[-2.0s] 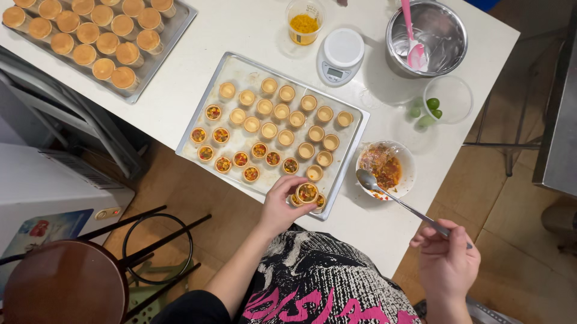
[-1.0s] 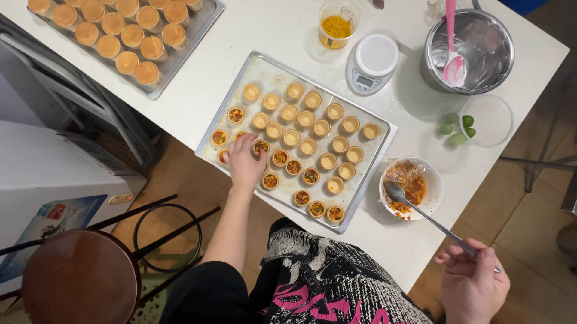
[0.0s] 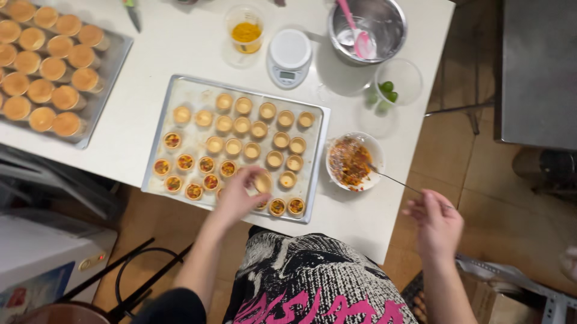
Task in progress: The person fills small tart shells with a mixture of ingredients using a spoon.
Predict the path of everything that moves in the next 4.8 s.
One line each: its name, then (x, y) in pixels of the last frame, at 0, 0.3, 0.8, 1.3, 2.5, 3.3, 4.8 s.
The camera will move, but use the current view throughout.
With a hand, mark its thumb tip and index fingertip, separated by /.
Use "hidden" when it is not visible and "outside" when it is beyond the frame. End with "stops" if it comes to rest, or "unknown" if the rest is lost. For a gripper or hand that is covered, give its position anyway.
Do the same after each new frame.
long metal spoon: (398, 183) (397, 181) (385, 187) (381, 186) (381, 188) (424, 187) (449, 211)
small tart shell: (261, 184) (320, 217) (314, 215) (319, 214) (318, 206) (348, 189) (379, 192)
left hand: (270, 197)/(262, 172) (323, 235)/(321, 205) (319, 229)/(312, 204) (325, 229)/(317, 203) (324, 221)/(317, 195) (352, 200)/(343, 176) (382, 208)/(379, 179)
right hand: (430, 196)/(424, 193) (417, 197)/(410, 188) (398, 199)/(394, 192) (391, 203)/(388, 194) (400, 195)/(392, 192) (461, 195)/(447, 194) (479, 222)/(469, 216)

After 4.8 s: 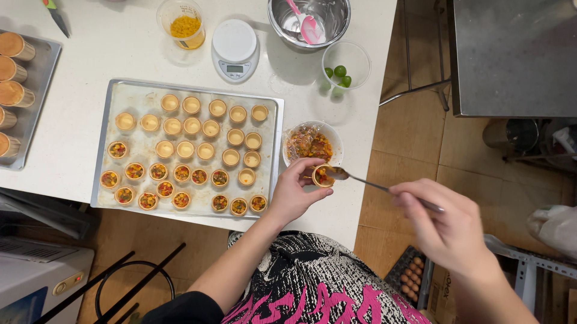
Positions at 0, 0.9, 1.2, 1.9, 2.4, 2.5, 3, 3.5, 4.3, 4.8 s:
long metal spoon: (379, 187) (370, 199) (364, 200) (337, 165) (325, 185) (326, 186) (346, 178) (371, 180) (351, 195) (355, 202)
small tart shell: (323, 176) (322, 178) (321, 178) (282, 181) (282, 184) (281, 185) (284, 183) (318, 170) stops
left hand: (330, 191)/(325, 162) (326, 194)/(323, 165) (325, 194)/(322, 165) (290, 194)/(281, 169) (288, 197)/(279, 171) (288, 197)/(280, 172) (290, 197)/(281, 172) (325, 186)/(316, 159) (327, 178)/(319, 151) (325, 181)/(321, 154)
right hand: (405, 195)/(396, 190) (404, 224)/(392, 212) (398, 226)/(384, 213) (349, 176)/(346, 171) (338, 200)/(335, 195) (336, 201)/(333, 196) (371, 181)/(362, 181) (406, 195)/(393, 189) (370, 227)/(369, 220) (374, 236)/(373, 228)

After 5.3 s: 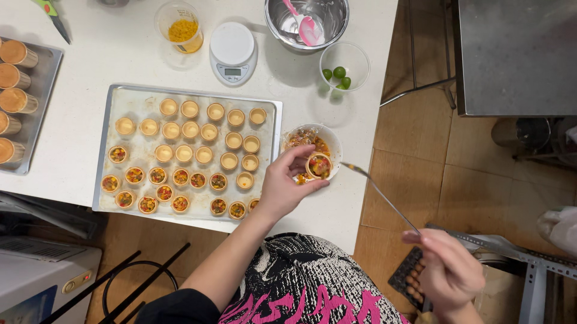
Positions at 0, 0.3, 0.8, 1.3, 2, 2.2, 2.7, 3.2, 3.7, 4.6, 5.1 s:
long metal spoon: (386, 198) (375, 206) (370, 200) (379, 213) (383, 209) (376, 200) (379, 195) (373, 198) (378, 198) (370, 191) (374, 192)
small tart shell: (318, 166) (323, 173) (326, 175) (325, 171) (322, 171) (326, 170) (325, 170) (324, 165) (328, 164) (326, 166) (323, 167)
left hand: (325, 182)/(315, 148) (328, 191)/(315, 147) (330, 194)/(319, 149) (329, 189)/(319, 149) (327, 189)/(315, 150) (329, 190)/(319, 152) (330, 187)/(318, 152) (330, 182)/(319, 150) (332, 181)/(322, 147) (331, 182)/(321, 150) (328, 181)/(318, 150)
right hand: (427, 247)/(422, 237) (421, 240)/(416, 233) (413, 231)/(410, 225) (424, 240)/(422, 236) (426, 235)/(422, 232) (422, 229)/(417, 223) (424, 215)/(410, 211) (408, 233)/(398, 220) (403, 234)/(397, 220) (404, 225)/(399, 215) (408, 205)/(396, 198)

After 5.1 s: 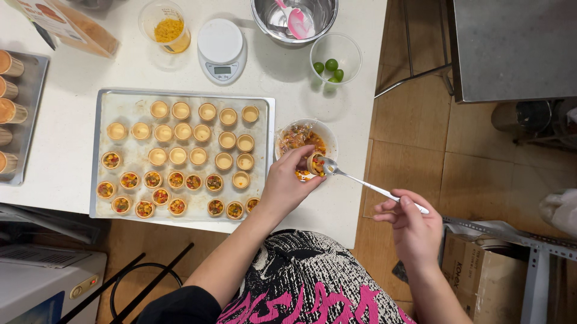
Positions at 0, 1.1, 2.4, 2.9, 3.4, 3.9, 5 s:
long metal spoon: (371, 186) (365, 192) (365, 191) (375, 205) (387, 195) (397, 193) (360, 175)
small tart shell: (317, 164) (315, 163) (317, 168) (317, 167) (319, 170) (319, 172) (324, 148)
left hand: (323, 178)/(312, 147) (319, 178)/(308, 149) (318, 187)/(308, 145) (318, 187)/(307, 145) (320, 191)/(309, 147) (322, 192)/(312, 149) (333, 161)/(323, 126)
right hand: (406, 199)/(394, 192) (394, 212)/(384, 204) (409, 221)/(402, 216) (424, 238)/(417, 230) (427, 224)/(417, 217) (445, 214)/(430, 205) (400, 211)/(384, 198)

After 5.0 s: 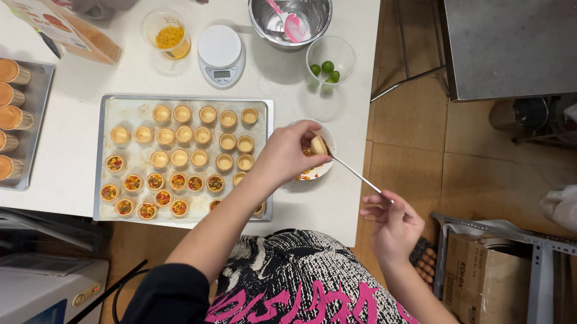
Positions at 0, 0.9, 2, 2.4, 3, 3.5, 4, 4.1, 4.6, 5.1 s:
long metal spoon: (355, 173) (363, 167) (372, 189) (396, 194) (376, 204) (372, 174) (365, 194) (359, 200) (362, 202) (383, 168)
small tart shell: (319, 147) (331, 135) (322, 149) (320, 166) (320, 169) (294, 162) (302, 175) (304, 177) (305, 177) (283, 160)
left hand: (329, 159)/(318, 125) (338, 149)/(325, 132) (326, 167)/(320, 140) (321, 185)/(310, 155) (321, 187)/(312, 156) (296, 178)/(286, 152) (299, 194)/(296, 162) (302, 195)/(299, 163) (302, 196)/(302, 164) (288, 179)/(279, 149)
right hand: (396, 206)/(380, 195) (408, 189)/(389, 184) (402, 213)/(396, 207) (442, 234)/(440, 222) (423, 234)/(423, 223) (405, 186)/(397, 179) (402, 224)/(403, 217) (395, 226)/(398, 221) (399, 230)/(402, 224) (430, 187)/(420, 181)

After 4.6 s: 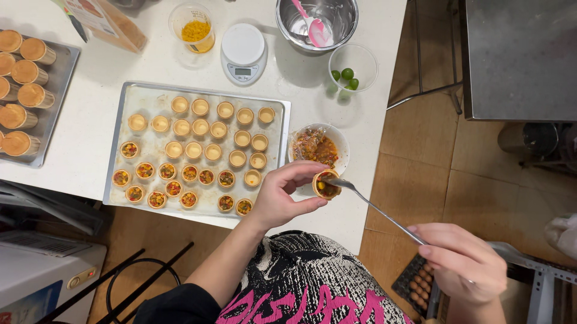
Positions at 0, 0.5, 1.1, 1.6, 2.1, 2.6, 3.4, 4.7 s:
long metal spoon: (384, 214) (404, 181) (352, 177) (336, 202) (352, 184) (343, 190) (347, 187) (355, 176)
small tart shell: (326, 184) (304, 164) (290, 162) (293, 163) (291, 164) (292, 164) (293, 165) (296, 169)
left hand: (322, 202)/(324, 170) (308, 184)/(301, 153) (294, 180)/(285, 153) (296, 179)/(287, 153) (295, 180)/(286, 153) (295, 180)/(286, 152) (296, 180)/(288, 154) (298, 184)/(290, 158)
right hand: (421, 246)/(425, 240) (451, 205)/(441, 197) (371, 180)/(365, 177) (360, 199)/(353, 201) (383, 184)/(373, 187) (373, 184)/(363, 190) (380, 181)/(368, 187) (380, 170)/(373, 174)

